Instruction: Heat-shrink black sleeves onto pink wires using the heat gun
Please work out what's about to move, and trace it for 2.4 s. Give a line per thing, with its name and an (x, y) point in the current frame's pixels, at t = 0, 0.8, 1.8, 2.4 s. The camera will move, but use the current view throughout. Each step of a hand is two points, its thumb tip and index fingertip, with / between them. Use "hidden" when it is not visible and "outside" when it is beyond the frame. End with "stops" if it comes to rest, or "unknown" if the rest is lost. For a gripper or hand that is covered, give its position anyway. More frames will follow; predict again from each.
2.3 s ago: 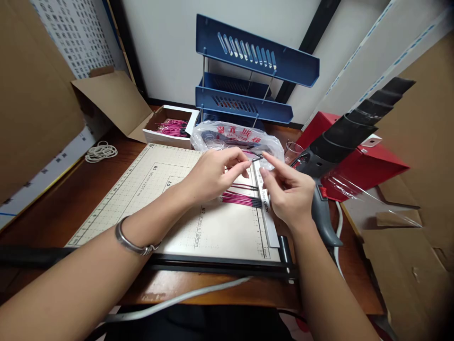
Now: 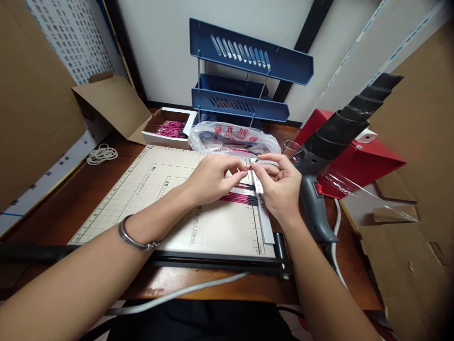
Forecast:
pink wire with black sleeve: (246, 170) (246, 166) (242, 184) (241, 184)
left hand: (247, 173)/(246, 179) (245, 172)/(244, 175) (238, 191)/(240, 194) (237, 188)/(239, 192)
right hand: (250, 163)/(257, 160) (258, 158)/(260, 157) (256, 158)/(255, 163) (252, 164)/(252, 175)

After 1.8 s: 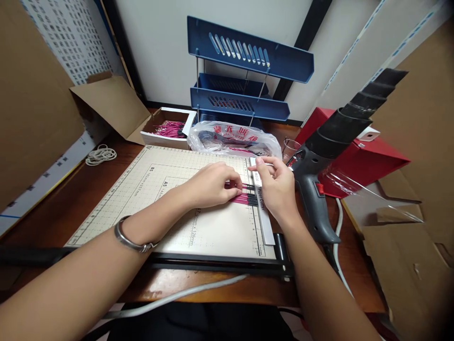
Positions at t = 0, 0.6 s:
right hand: (256, 158)/(255, 163) (252, 164)/(252, 175)

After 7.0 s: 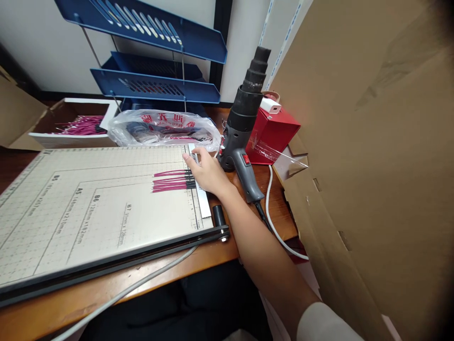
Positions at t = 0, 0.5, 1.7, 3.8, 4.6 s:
right hand: (182, 153)/(190, 154) (183, 155)/(189, 154) (181, 174)/(181, 159) (244, 154)/(235, 170) (242, 156)/(241, 162)

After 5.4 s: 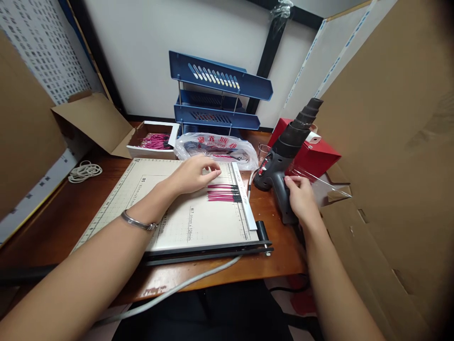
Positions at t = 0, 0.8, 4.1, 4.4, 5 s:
black and grey heat gun: (283, 154) (283, 154) (327, 138) (324, 139) (329, 137)
left hand: (220, 173)/(219, 175) (218, 172)/(216, 176) (203, 177)/(187, 184) stops

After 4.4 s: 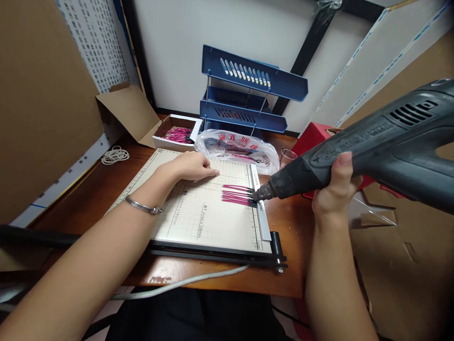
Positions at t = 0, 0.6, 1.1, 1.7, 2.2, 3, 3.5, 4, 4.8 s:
black and grey heat gun: (372, 149) (380, 148) (373, 147) (370, 147) (368, 149) (382, 152) (379, 151) (367, 80) (336, 81)
right hand: (343, 154)/(331, 144) (359, 153)/(341, 140) (343, 154)/(333, 144) (344, 155)/(327, 146) (339, 158)/(337, 141) (350, 159)/(355, 137) (347, 164)/(345, 141) (358, 83)/(325, 72) (299, 104)/(309, 85)

